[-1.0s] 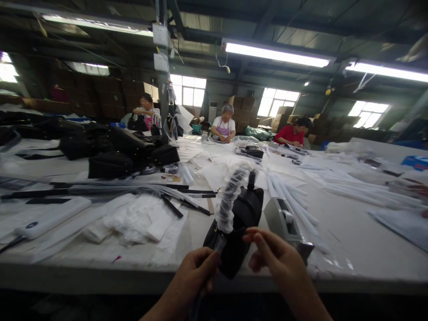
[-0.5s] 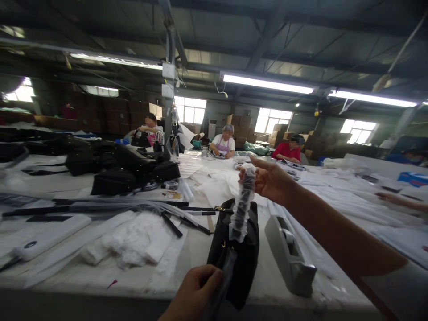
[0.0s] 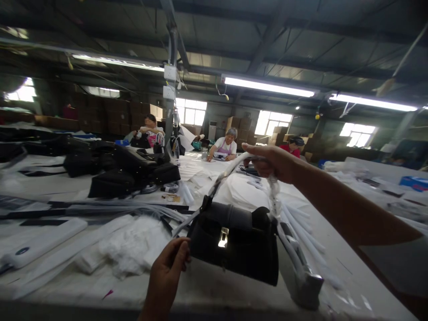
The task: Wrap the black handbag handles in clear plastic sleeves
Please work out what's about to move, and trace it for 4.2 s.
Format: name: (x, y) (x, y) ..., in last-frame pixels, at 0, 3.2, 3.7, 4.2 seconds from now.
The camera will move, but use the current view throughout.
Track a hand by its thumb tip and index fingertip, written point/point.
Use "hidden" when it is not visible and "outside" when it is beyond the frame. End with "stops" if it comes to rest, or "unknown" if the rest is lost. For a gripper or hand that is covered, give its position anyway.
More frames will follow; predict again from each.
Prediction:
black handbag with gold buckle: (166, 174) hidden (175, 167) (194, 159)

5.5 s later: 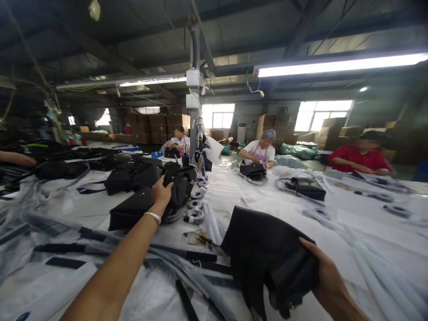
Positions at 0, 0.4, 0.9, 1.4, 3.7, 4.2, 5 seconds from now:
black handbag with gold buckle: (269, 257) (291, 260) hidden hidden hidden hidden hidden
black handbag: (177, 189) (194, 211) stops
left hand: (173, 182)/(168, 175) (228, 235)/(229, 260) unknown
right hand: (297, 239)/(293, 239) (341, 247)/(328, 239) outside outside unknown

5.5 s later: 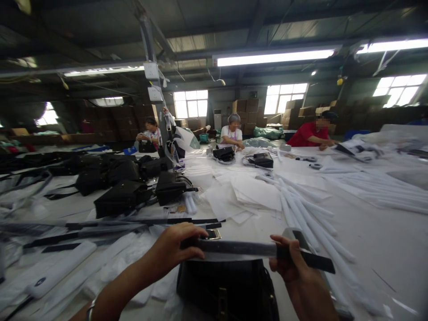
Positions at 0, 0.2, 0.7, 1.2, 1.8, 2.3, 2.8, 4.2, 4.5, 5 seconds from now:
black handbag with gold buckle: (225, 287) (225, 287) (225, 287) (225, 287) (225, 287) (225, 287) (225, 287) (278, 294) (283, 295) (290, 289)
black strap in clear plastic sleeve: (194, 246) (192, 208) (185, 119) (165, 180) (167, 225) (163, 230) (183, 252) (207, 256) (214, 258) (248, 251)
left hand: (206, 255)/(207, 240) (207, 213)/(205, 213) (186, 79)/(187, 73) (133, 149)/(129, 142) (137, 206)/(139, 204) (205, 240)/(213, 231) (258, 265)/(264, 277) (262, 278)/(264, 273) (267, 284)/(270, 279) (270, 265)/(271, 259)
right hand: (291, 241)/(275, 235) (258, 239)/(251, 211) (181, 220)/(183, 217) (252, 249)/(248, 254) (267, 266)/(263, 272) (275, 263)/(266, 250) (270, 266)/(256, 253) (264, 283)/(265, 270) (263, 284)/(265, 272) (270, 283)/(274, 271)

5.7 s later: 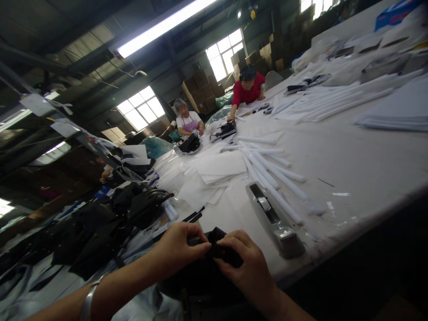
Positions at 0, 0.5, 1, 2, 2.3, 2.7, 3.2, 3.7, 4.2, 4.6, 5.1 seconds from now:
black strap in clear plastic sleeve: (191, 243) (200, 248) (202, 249) (198, 254) (197, 257) (209, 265) (212, 263) (210, 263) (207, 266) (200, 258) (201, 256)
left hand: (210, 245)/(207, 249) (212, 249)/(211, 251) (213, 253)/(211, 255) (211, 250)/(212, 255) (216, 259)/(220, 242) (222, 272)/(225, 260) (218, 270)/(220, 257) (219, 271)/(221, 257) (220, 271)/(221, 256) (215, 258)/(209, 256) (217, 265)/(212, 261)
right hand: (221, 255)/(218, 248) (220, 256)/(219, 250) (218, 261)/(217, 252) (221, 261)/(221, 249) (226, 264)/(223, 252) (230, 259)/(230, 262) (274, 263)/(274, 268) (240, 266)/(235, 254) (231, 260)/(225, 261) (228, 262)/(229, 259) (226, 264)/(229, 265)

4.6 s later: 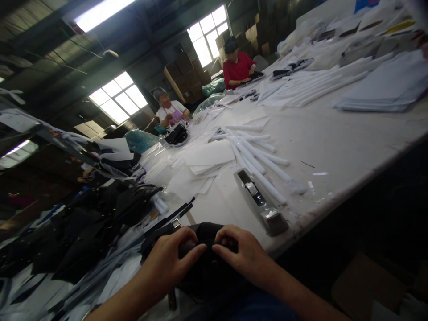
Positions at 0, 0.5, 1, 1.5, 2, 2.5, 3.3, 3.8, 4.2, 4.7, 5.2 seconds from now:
black handbag with gold buckle: (195, 266) (195, 266) (195, 264) (195, 262) (194, 262) (196, 263) (194, 254) (194, 254) (194, 254) (194, 254) (194, 257)
black strap in clear plastic sleeve: (189, 247) (189, 245) (193, 243) (195, 242) (193, 243) (196, 245) (120, 320) (110, 287) (23, 297) outside outside
left hand: (204, 245)/(198, 244) (205, 252)/(201, 248) (207, 248)/(203, 244) (205, 248)/(203, 243) (204, 249)/(202, 243) (206, 249)/(207, 241) (121, 310)/outside (80, 299)/(76, 297) (8, 283)/(53, 264) (103, 253)/(149, 231) (152, 246)/(152, 235)
right hand: (216, 247)/(217, 244) (214, 250)/(218, 249) (217, 247)/(217, 246) (217, 247)/(217, 245) (216, 247)/(217, 244) (212, 249)/(211, 244) (174, 272)/(160, 268) (166, 264)/(152, 247) outside unknown

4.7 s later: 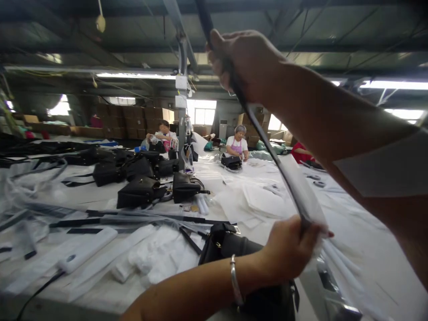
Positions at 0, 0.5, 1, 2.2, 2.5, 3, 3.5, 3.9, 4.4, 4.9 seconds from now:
black strap in clear plastic sleeve: (301, 201) (338, 256) (317, 246) (341, 261) (340, 259) (334, 266) (339, 240) (313, 222) (276, 204) (282, 195)
left hand: (327, 227)/(335, 234) (241, 236)/(243, 228) (229, 212)/(230, 205) (234, 214)/(231, 198) (233, 218)/(228, 205) (228, 209)/(225, 198) (240, 220)/(236, 211) (244, 215)/(241, 207) (249, 227)/(250, 225) (253, 229)/(257, 220)
right hand: (225, 39)/(206, 61) (254, 184)/(253, 197) (247, 221)/(250, 235) (239, 212)/(231, 219) (241, 212)/(233, 218) (249, 212)/(246, 223) (234, 204)/(231, 196) (236, 186)/(224, 192) (286, 183)/(272, 181) (256, 210)/(250, 208)

